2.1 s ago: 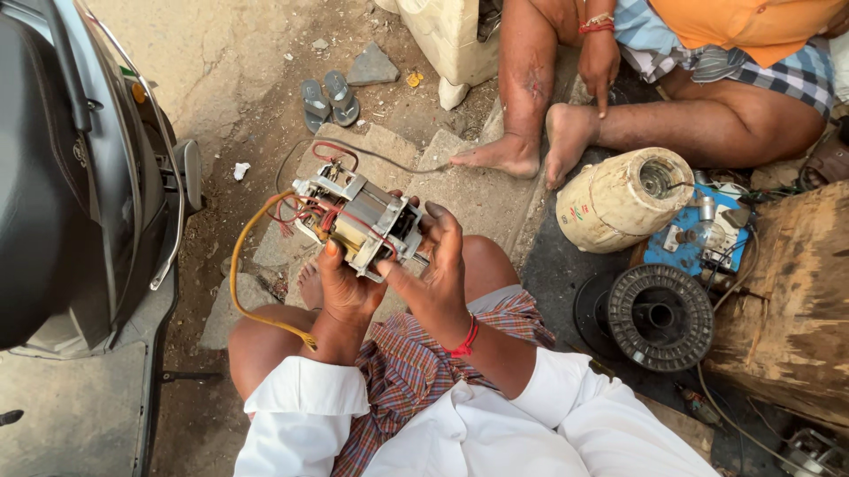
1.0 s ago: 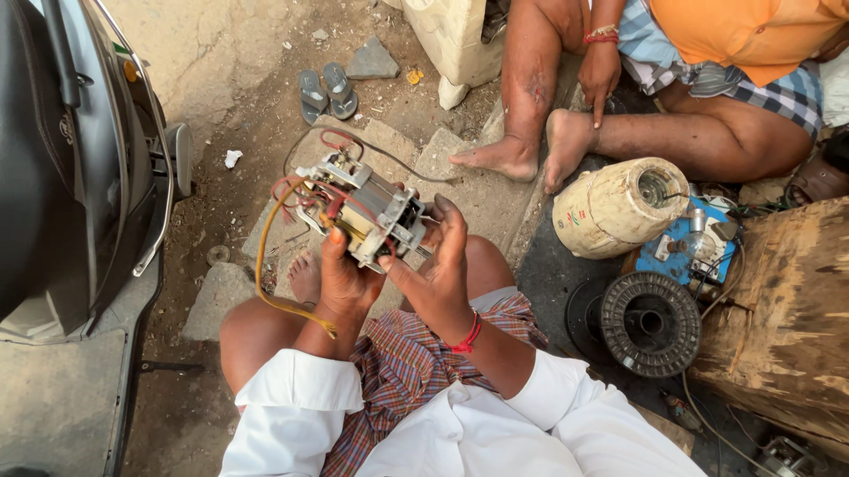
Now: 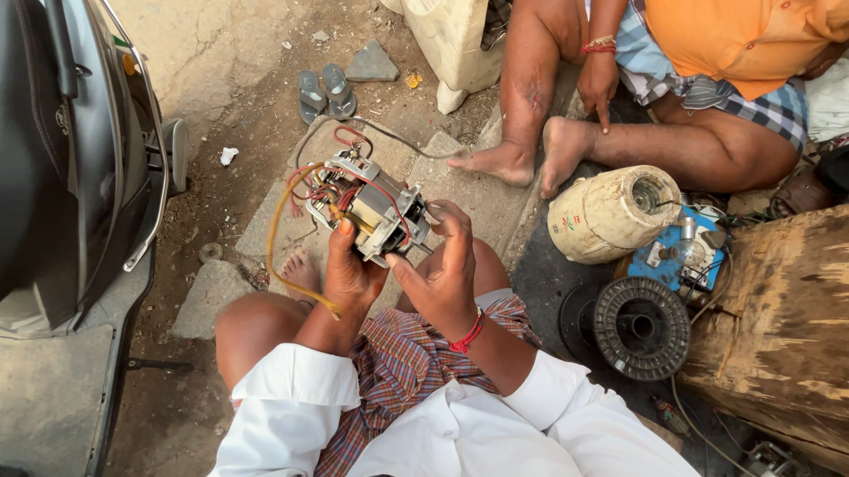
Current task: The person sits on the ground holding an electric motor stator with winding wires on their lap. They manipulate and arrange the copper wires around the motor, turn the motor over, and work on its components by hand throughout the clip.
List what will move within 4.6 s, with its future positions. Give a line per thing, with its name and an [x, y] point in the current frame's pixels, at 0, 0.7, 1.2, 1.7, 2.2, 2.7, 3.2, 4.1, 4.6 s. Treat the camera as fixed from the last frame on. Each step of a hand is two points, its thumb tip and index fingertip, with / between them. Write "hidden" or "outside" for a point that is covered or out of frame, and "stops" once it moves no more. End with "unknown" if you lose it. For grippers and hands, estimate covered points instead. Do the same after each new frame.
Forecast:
electric motor with coloured wires: [370, 205] [369, 207] [372, 206] [374, 209] [377, 209] [379, 209] [377, 209] [388, 208] [391, 209]
left hand: [343, 225]/[375, 195] [343, 225]/[376, 197] [345, 223]/[374, 195] [347, 222]/[378, 194] [352, 221]/[374, 189] [351, 222]/[382, 195] [351, 220]/[375, 191] [379, 224]/[376, 187] [386, 226]/[372, 187]
right hand: [390, 255]/[434, 207] [395, 264]/[438, 203] [408, 265]/[449, 201] [415, 256]/[451, 192] [420, 269]/[460, 204] [422, 253]/[459, 191] [419, 264]/[447, 206] [429, 256]/[456, 196] [416, 251]/[455, 193]

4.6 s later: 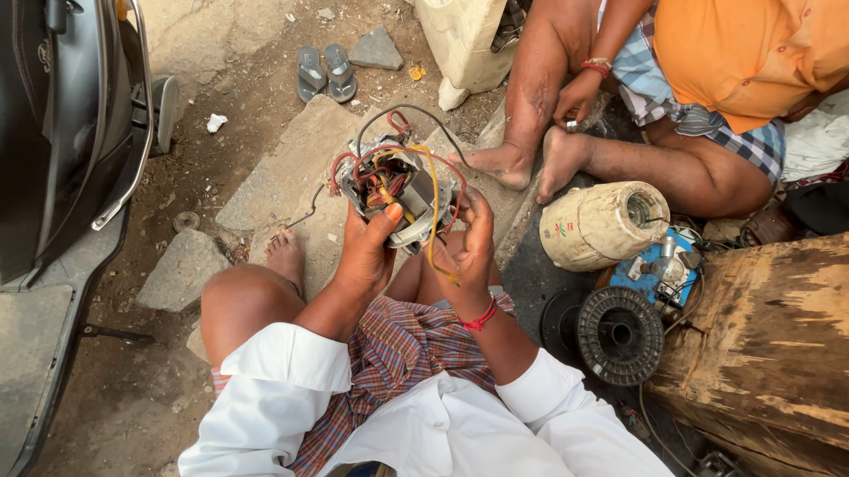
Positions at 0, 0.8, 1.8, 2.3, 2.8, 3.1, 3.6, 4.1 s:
left hand: [394, 210]/[381, 170] [388, 202]/[387, 169] [393, 196]/[384, 169] [391, 193]/[387, 166] [395, 198]/[386, 166] [394, 197]/[385, 165] stops
right hand: [423, 238]/[466, 185] [414, 239]/[469, 193] [435, 220]/[467, 182] [435, 229]/[466, 184] [420, 236]/[467, 182] [418, 236]/[466, 183] [447, 228]/[490, 194] [439, 242]/[425, 224]

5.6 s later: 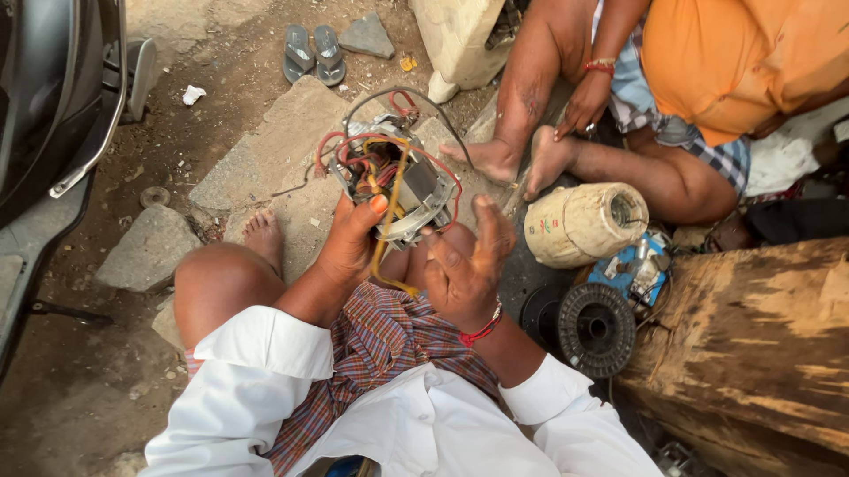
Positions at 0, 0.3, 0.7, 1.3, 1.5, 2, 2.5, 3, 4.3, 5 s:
electric motor with coloured wires: [394, 183] [390, 186] [390, 188] [387, 180] [385, 180] [382, 179] [382, 180] [384, 181] [348, 175] [357, 174]
left hand: [381, 197]/[397, 158] [379, 206]/[395, 169] [378, 201]/[395, 169] [372, 187]/[397, 166] [370, 187]/[397, 168] [363, 180]/[389, 165] [338, 165]/[392, 161] [331, 164]/[398, 157] [292, 158]/[388, 153] [300, 158]/[384, 154]
right hand: [438, 250]/[425, 230] [427, 264]/[413, 246] [427, 260]/[420, 238] [425, 254]/[411, 229] [427, 250]/[420, 223] [418, 250]/[413, 219] [423, 247]/[440, 203] [448, 232]/[473, 189] [399, 222]/[391, 209] [430, 210]/[422, 194]

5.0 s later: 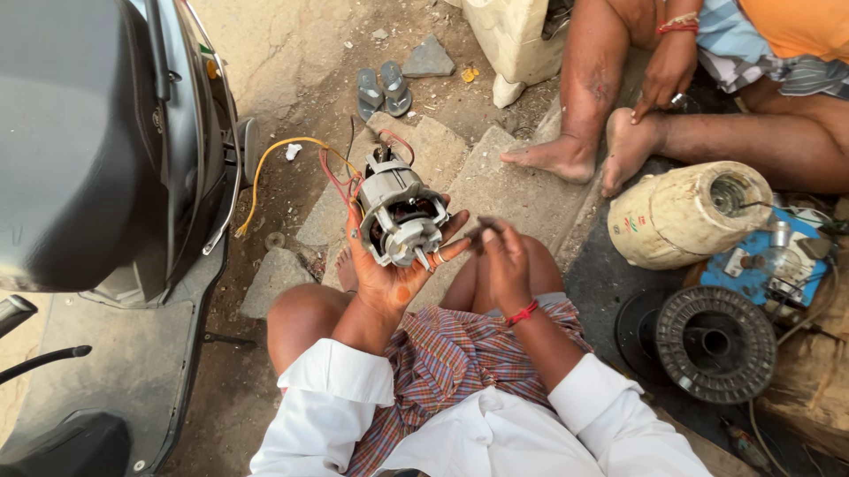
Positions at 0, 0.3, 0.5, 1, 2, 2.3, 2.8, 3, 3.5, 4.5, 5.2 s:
electric motor with coloured wires: [398, 209] [409, 205] [415, 207] [418, 208] [422, 217] [421, 219] [435, 213] [437, 216] [444, 224] [454, 228] [464, 221]
left hand: [344, 205]/[422, 185] [353, 198]/[426, 177] [363, 201]/[417, 183] [369, 202]/[424, 190] [370, 204]/[431, 193] [367, 210]/[432, 195] [402, 226]/[429, 195] [416, 242]/[427, 191] [443, 263]/[434, 196] [468, 263]/[436, 196] [477, 257]/[441, 185]
right hand: [484, 228]/[475, 213] [465, 242]/[477, 176] [418, 268]/[450, 184] [401, 271]/[435, 193] [395, 284]/[428, 200] [400, 288]/[430, 206] [447, 271]/[485, 199] [453, 269]/[497, 194] [458, 286]/[514, 203] [482, 270]/[489, 189] [486, 265]/[495, 199]

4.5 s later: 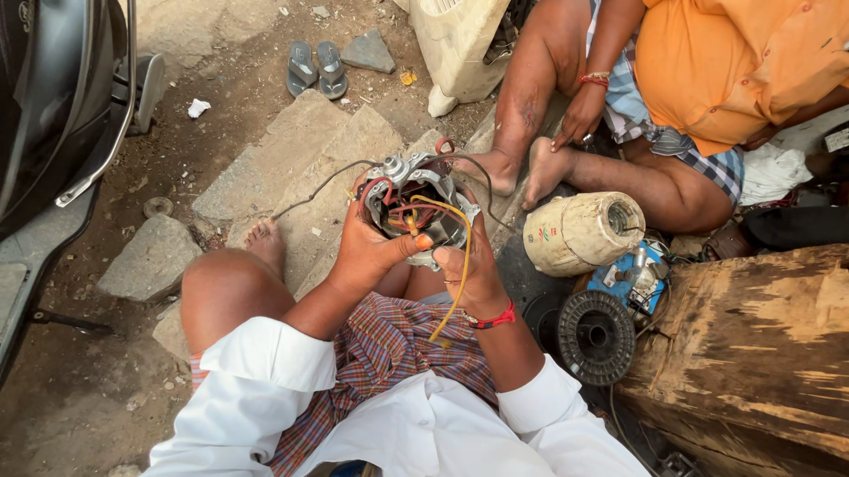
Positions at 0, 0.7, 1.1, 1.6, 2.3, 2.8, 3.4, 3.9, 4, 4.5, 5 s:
electric motor with coloured wires: [417, 209] [424, 205] [420, 209] [413, 209] [399, 197] [399, 203] [402, 206] stops
left hand: [430, 243]/[402, 177] [435, 240]/[404, 167] [441, 230]/[402, 183] [425, 221]/[397, 185] [376, 187]/[387, 179] [368, 188]/[388, 184] [371, 192]/[390, 189] [374, 199]/[394, 194] [376, 197]/[397, 193] [372, 198]/[398, 189] [368, 198]/[396, 189]
right hand: [441, 251]/[449, 179] [443, 248]/[452, 190] [422, 251]/[462, 198] [405, 256]/[454, 195] [421, 258]/[468, 190] [421, 253]/[457, 208] [409, 250]/[456, 207] [408, 253]/[462, 208] [406, 255]/[462, 208] [415, 265]/[465, 210] [418, 273]/[471, 215]

